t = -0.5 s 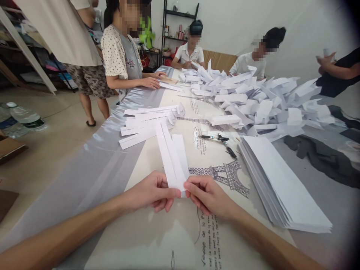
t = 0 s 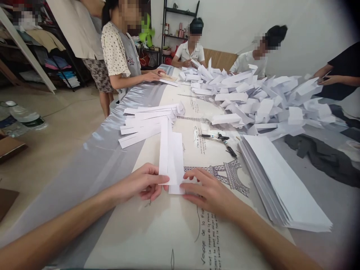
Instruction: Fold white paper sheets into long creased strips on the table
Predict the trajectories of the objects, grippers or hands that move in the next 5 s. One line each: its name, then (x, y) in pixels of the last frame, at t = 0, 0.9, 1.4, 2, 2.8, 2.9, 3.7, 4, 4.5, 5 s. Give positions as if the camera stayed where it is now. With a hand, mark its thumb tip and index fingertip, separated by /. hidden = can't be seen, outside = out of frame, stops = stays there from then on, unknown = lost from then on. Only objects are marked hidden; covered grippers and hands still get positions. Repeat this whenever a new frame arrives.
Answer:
folded white paper strip: (167, 152) (164, 146) (165, 150) (162, 148) (171, 173) stops
folded white paper strip: (177, 163) (177, 159) (194, 161) (192, 159) (186, 172) stops
left hand: (171, 180)/(165, 193) (178, 178)/(174, 176) (164, 167)/(160, 153) (165, 173)/(170, 159) (176, 198)/(180, 166) (176, 199)/(180, 166) (176, 203)/(180, 167) (181, 205)/(180, 166) (182, 204)/(180, 167) (185, 204)/(180, 166)
right hand: (187, 195)/(181, 191) (196, 170)/(202, 172) (208, 163)/(209, 154) (205, 174)/(194, 166) (185, 194)/(178, 170) (184, 194)/(178, 169) (183, 193)/(177, 170) (185, 193)/(177, 169) (185, 194)/(177, 171) (185, 191)/(176, 169)

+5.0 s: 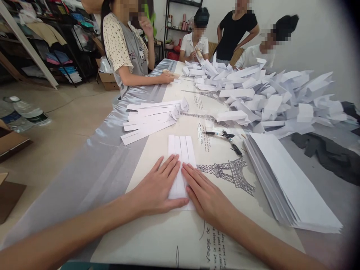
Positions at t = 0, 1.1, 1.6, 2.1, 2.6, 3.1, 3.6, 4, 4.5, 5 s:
left hand: (189, 201)/(184, 164) (188, 200)/(184, 162) (189, 200)/(182, 162) (189, 200)/(183, 162) (187, 198)/(181, 153) (182, 174)/(181, 148) (179, 155)/(181, 142) (184, 152)/(183, 144) stops
right hand: (190, 188)/(181, 167) (188, 188)/(180, 168) (188, 187)/(180, 168) (189, 187)/(180, 168) (187, 185)/(174, 171) stops

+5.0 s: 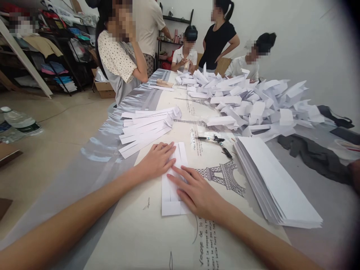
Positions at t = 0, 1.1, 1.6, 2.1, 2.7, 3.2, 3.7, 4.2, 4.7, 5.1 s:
folded white paper strip: (169, 177) (169, 178) (149, 160) (138, 124) (149, 131) (147, 129) (146, 126) (148, 119) (146, 121) (146, 121)
folded white paper strip: (183, 176) (184, 174) (185, 174) (186, 173) (186, 173) (186, 173) (186, 173) (186, 173) (183, 170) (181, 167)
left hand: (175, 158)/(177, 149) (168, 158)/(168, 144) (143, 129)/(144, 125) (119, 120)/(115, 114) (145, 144)/(140, 140) (142, 140)/(141, 137) (138, 135)/(136, 132) (137, 128)/(134, 126) (163, 154)/(164, 153) (168, 186)/(181, 170)
right hand: (180, 191)/(169, 177) (188, 182)/(180, 176) (190, 183)/(181, 181) (191, 185)/(181, 182) (191, 186)/(181, 182) (191, 185)/(182, 182) (191, 185)/(182, 183) (191, 184)/(182, 182) (189, 187)/(177, 178) (190, 180)/(179, 169)

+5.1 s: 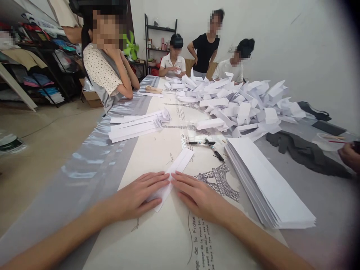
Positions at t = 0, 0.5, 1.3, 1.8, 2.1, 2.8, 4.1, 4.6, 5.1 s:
folded white paper strip: (172, 178) (161, 177) (160, 178) (160, 178) (159, 179) (133, 167) (130, 167) stops
white paper sheet: (267, 179) (265, 177) (257, 171) (257, 161) (221, 153) (178, 208) (179, 211) stops
left hand: (160, 200)/(172, 181) (159, 201)/(167, 182) (159, 201)/(167, 184) (159, 202)/(166, 184) (161, 203)/(168, 181) (138, 173)/(140, 170) (161, 209)/(168, 178) (161, 209)/(167, 179) (160, 209)/(168, 182)
right hand: (182, 191)/(170, 180) (247, 167)/(246, 166) (248, 167)/(251, 173) (257, 163)/(253, 163) (223, 169)/(219, 173) (194, 197)/(192, 212) (183, 192)/(176, 177) (184, 190)/(177, 178) (186, 190)/(177, 175)

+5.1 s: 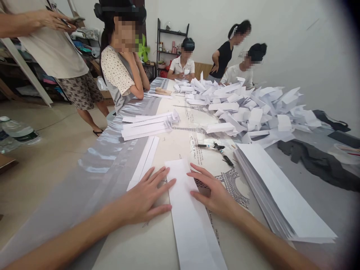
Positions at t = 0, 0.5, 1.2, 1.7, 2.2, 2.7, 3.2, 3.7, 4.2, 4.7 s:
white paper sheet: (188, 212) (189, 213) (199, 218) (196, 216) (195, 215) (198, 219) (193, 221) (192, 215) (177, 181) (184, 180)
left hand: (170, 208)/(178, 182) (171, 209)/(180, 185) (174, 214)/(184, 195) (168, 192)/(171, 178) (169, 198)/(176, 192) (172, 190)/(172, 181) (171, 198)/(176, 184) (168, 184)/(169, 172) (147, 155)/(142, 155) (152, 166)/(150, 165)
right hand: (195, 191)/(187, 175) (192, 197)/(187, 171) (187, 202)/(180, 178) (187, 200)/(179, 180) (191, 192)/(179, 178) (189, 198)/(174, 183) (187, 200)/(173, 185) (195, 186)/(189, 174) (205, 194)/(198, 190) (221, 175)/(217, 171)

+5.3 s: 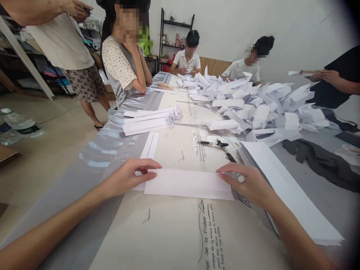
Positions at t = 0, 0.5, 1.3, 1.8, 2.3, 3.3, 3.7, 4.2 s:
white paper sheet: (188, 184) (189, 189) (193, 195) (193, 194) (191, 193) (191, 186) (194, 183) (191, 179)
left hand: (158, 174)/(161, 173) (157, 176)/(160, 177) (155, 179)/(158, 187) (158, 180)/(161, 184) (160, 184)/(169, 186) (170, 196)/(169, 200) (166, 189)/(163, 195) (164, 182)/(152, 191)
right hand: (221, 174)/(218, 175) (218, 185)/(211, 186) (221, 187)/(224, 195) (219, 186)/(213, 185) (221, 186)/(212, 191) (206, 195)/(197, 198) (231, 186)/(218, 183) (227, 181)/(223, 186)

